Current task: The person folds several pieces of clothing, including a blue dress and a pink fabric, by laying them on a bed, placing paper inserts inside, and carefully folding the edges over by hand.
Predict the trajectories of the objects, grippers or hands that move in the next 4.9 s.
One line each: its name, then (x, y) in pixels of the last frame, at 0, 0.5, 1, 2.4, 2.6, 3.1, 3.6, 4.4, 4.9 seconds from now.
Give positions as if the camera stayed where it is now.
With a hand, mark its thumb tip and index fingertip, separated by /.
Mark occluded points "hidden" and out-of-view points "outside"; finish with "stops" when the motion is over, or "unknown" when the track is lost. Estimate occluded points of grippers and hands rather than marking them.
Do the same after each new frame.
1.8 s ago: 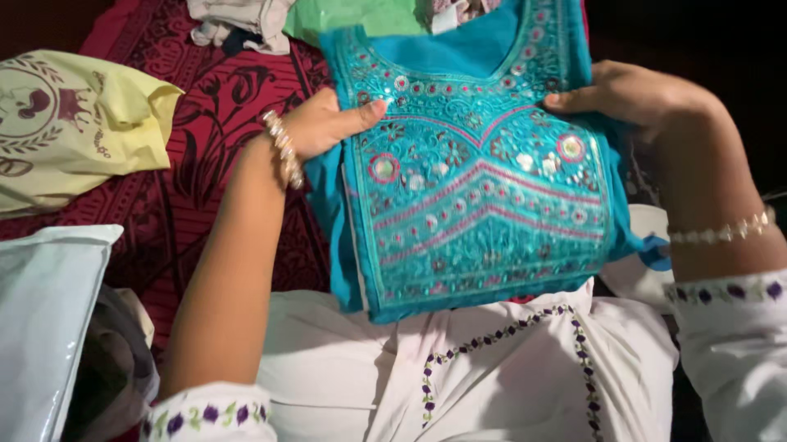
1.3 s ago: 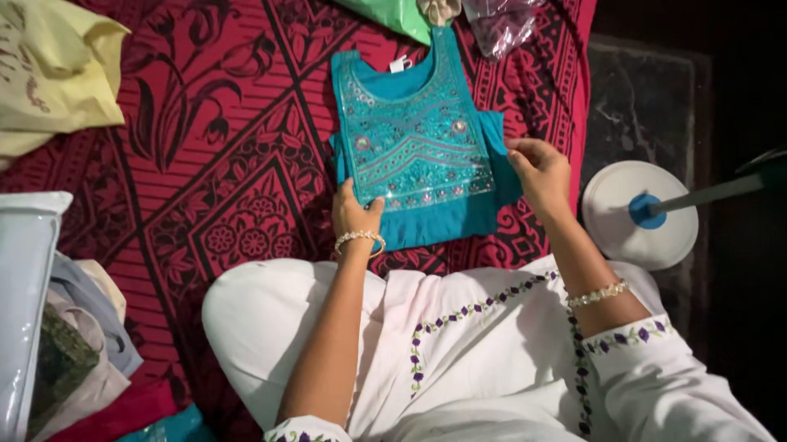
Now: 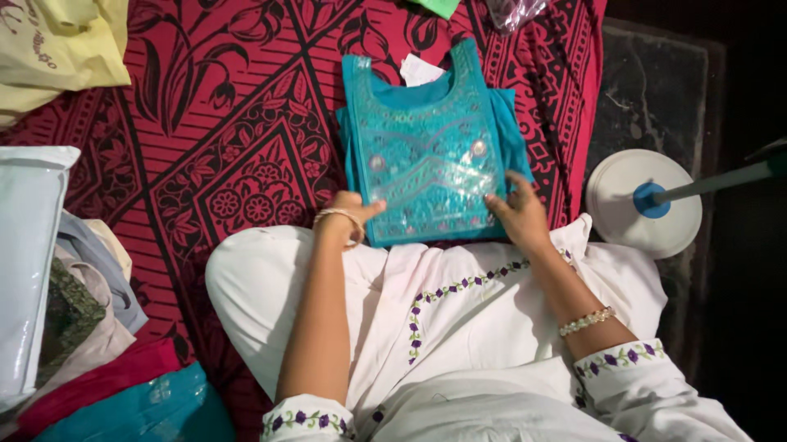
teal embroidered dress: (428, 153) (433, 163) (436, 164) (404, 100) (408, 112) (485, 153) (505, 140) stops
left hand: (385, 203)/(370, 213) (386, 226)/(364, 226) (390, 167)/(365, 173) (323, 102)/(316, 109) (407, 70)/(399, 74) (635, 270)/(651, 250) (720, 331)/(688, 307) (704, 379)/(683, 371) outside/(770, 356)
right hand: (489, 197)/(508, 176) (491, 226)/(508, 211) (484, 171)/(489, 167) (475, 101)/(482, 81) (534, 102)/(523, 86) (673, 200)/(648, 182) (686, 52)/(677, 61) (636, 82)/(630, 83) (492, 162)/(492, 156)

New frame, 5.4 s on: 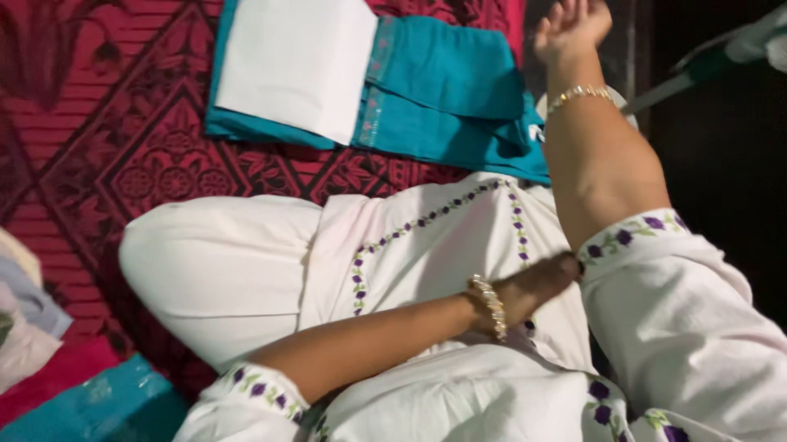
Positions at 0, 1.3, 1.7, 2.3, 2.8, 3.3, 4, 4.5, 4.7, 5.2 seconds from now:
teal embroidered dress: (393, 92) (390, 101) (304, 99) (311, 98) (301, 106) (291, 99) (303, 108) (263, 100) (278, 97) (100, 57)
white paper insert: (295, 64) (294, 77) (194, 95) (164, 102) (164, 102) (164, 102) (165, 104) outside outside outside
left hand: (567, 275)/(585, 278) (234, 60)/(235, 72) (122, 89)/(112, 99) (326, 128)/(310, 71) (288, 117)/(287, 80) (274, 89)/(258, 63) (125, 122)/(110, 134) (210, 56)/(180, 44) (227, 85)/(193, 58) outside

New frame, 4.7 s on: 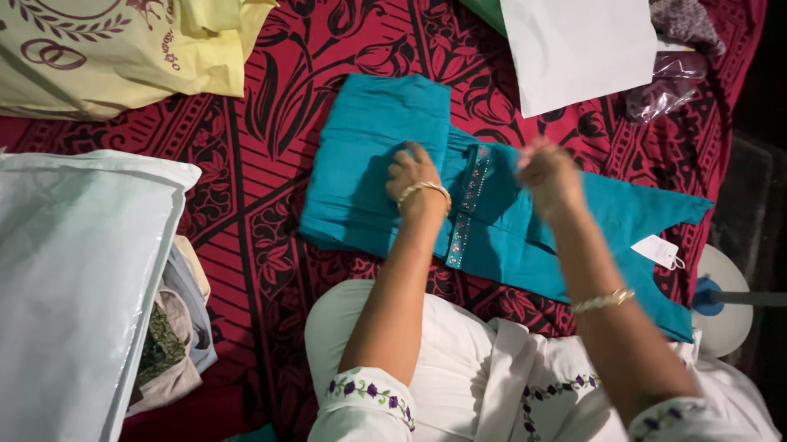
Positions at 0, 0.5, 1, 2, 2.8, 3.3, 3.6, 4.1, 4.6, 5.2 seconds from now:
teal embroidered dress: (486, 209) (417, 171) (408, 159) (461, 207) (450, 207) (340, 181) (336, 157) (352, 155) (354, 163) (351, 190)
left hand: (424, 171)/(406, 140) (224, 134)/(208, 100) (326, 164)/(328, 164) (381, 149)/(381, 132) (334, 155)/(332, 128) (276, 170)/(268, 158) (265, 179)/(225, 165) (188, 149)/(156, 143) (194, 158)/(144, 153) (416, 157)/(402, 133)
right hand: (543, 146)/(537, 147) (426, 177)/(417, 171) (316, 121)/(327, 137) (529, 218)/(538, 202) (455, 137)/(477, 86) (298, 72)/(283, 28) (352, 234)/(346, 195) (355, 216)/(345, 202) (349, 233)/(342, 198) (557, 115)/(544, 124)

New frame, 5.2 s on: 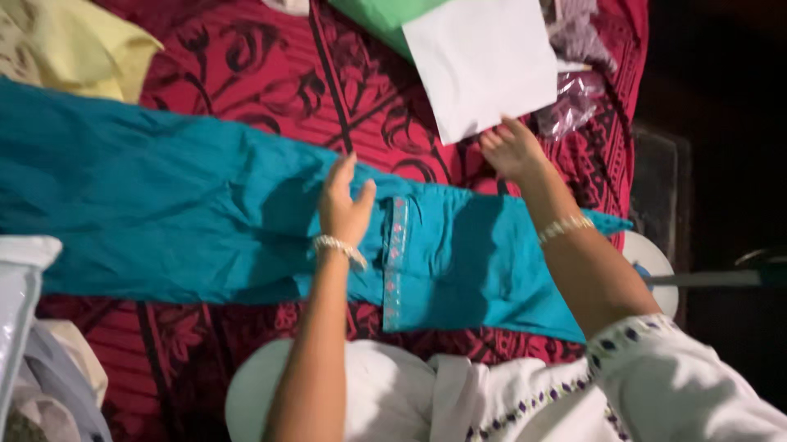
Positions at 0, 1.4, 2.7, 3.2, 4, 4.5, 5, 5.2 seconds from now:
teal embroidered dress: (301, 227) (308, 243) (329, 303) stops
white paper insert: (482, 64) (736, 356) (354, 149) (365, 221) (375, 246) (423, 242) (360, 237) (357, 241)
left hand: (367, 183)/(349, 158) (384, 219)/(369, 202) (368, 201)/(354, 187) (360, 254)/(359, 254) (320, 214)/(290, 197) (415, 265)/(407, 216) (371, 226)/(343, 184) (390, 239)/(367, 194)
right hand: (506, 116)/(493, 124) (719, 316)/(715, 270) (518, 237)/(544, 202) (424, 237)/(443, 208) (426, 245)/(442, 209) (464, 261)/(482, 227) (407, 252)/(419, 213) (404, 258)/(415, 221)

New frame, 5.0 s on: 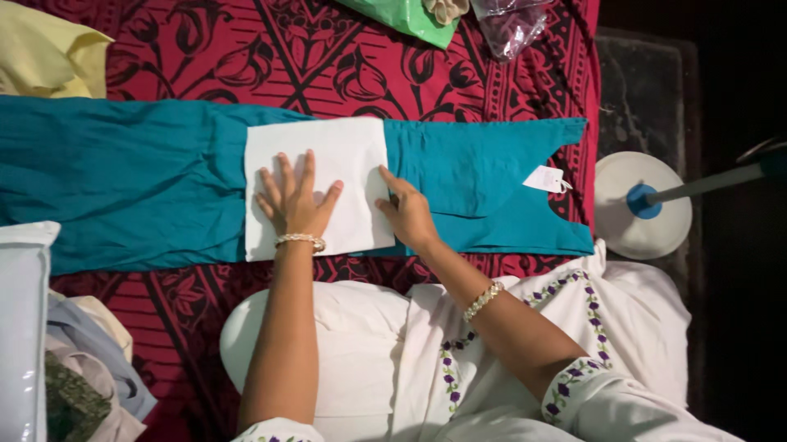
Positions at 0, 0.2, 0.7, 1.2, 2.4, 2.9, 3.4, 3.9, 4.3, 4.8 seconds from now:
teal embroidered dress: (234, 184) (234, 184) (234, 184) (223, 180) (224, 185) (224, 185) (224, 185) (224, 185) (176, 168) (206, 170)
white paper insert: (320, 187) (318, 191) (304, 189) (312, 187) stops
white plastic garment bag: (22, 331) (22, 331) (22, 331) (22, 331) (22, 331) (22, 331) (22, 331) (22, 331) outside outside
left hand: (342, 185)/(310, 150) (363, 195)/(335, 156) (370, 199)/(355, 159) (373, 196)/(357, 156) (377, 190)/(358, 153) (360, 177)/(360, 153) (304, 140)/(307, 125) (204, 134)/(194, 120) outside outside
right hand: (380, 203)/(384, 166) (378, 210)/(383, 174) (393, 212)/(412, 169) (518, 179)/(542, 169) (399, 191)/(391, 162) (371, 188)/(374, 152) (318, 229)/(318, 181) (272, 223)/(267, 177) (264, 217)/(260, 170) (270, 213)/(267, 168)

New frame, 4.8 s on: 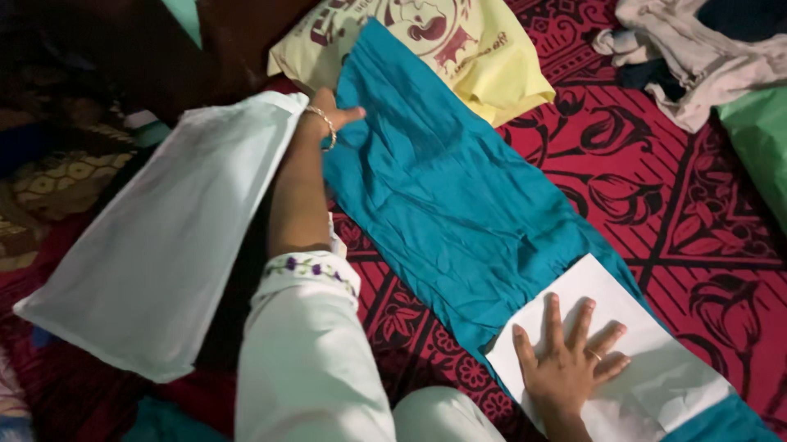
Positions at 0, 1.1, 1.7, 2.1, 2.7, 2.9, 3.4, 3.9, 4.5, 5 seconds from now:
teal embroidered dress: (492, 239) outside outside outside outside outside (532, 315) (528, 291) (559, 312) outside
white plastic garment bag: (166, 239) (189, 267) stops
left hand: (365, 113)/(333, 97) (641, 413)/(636, 374) (640, 422)/(646, 377) (644, 436)/(656, 381) (577, 355)/(584, 311) (518, 325)/(518, 299) (452, 299)/(452, 290) (456, 301)/(444, 284) (490, 299)/(481, 289) outside
right hand: (517, 333)/(552, 299) (703, 422)/(656, 389) (697, 418)/(662, 394) (685, 428)/(684, 400) (665, 413)/(701, 398) (660, 359)/(682, 336) (565, 260)/(562, 236) (577, 244)/(610, 227) (646, 304)/(683, 289) (717, 439)/(713, 407)

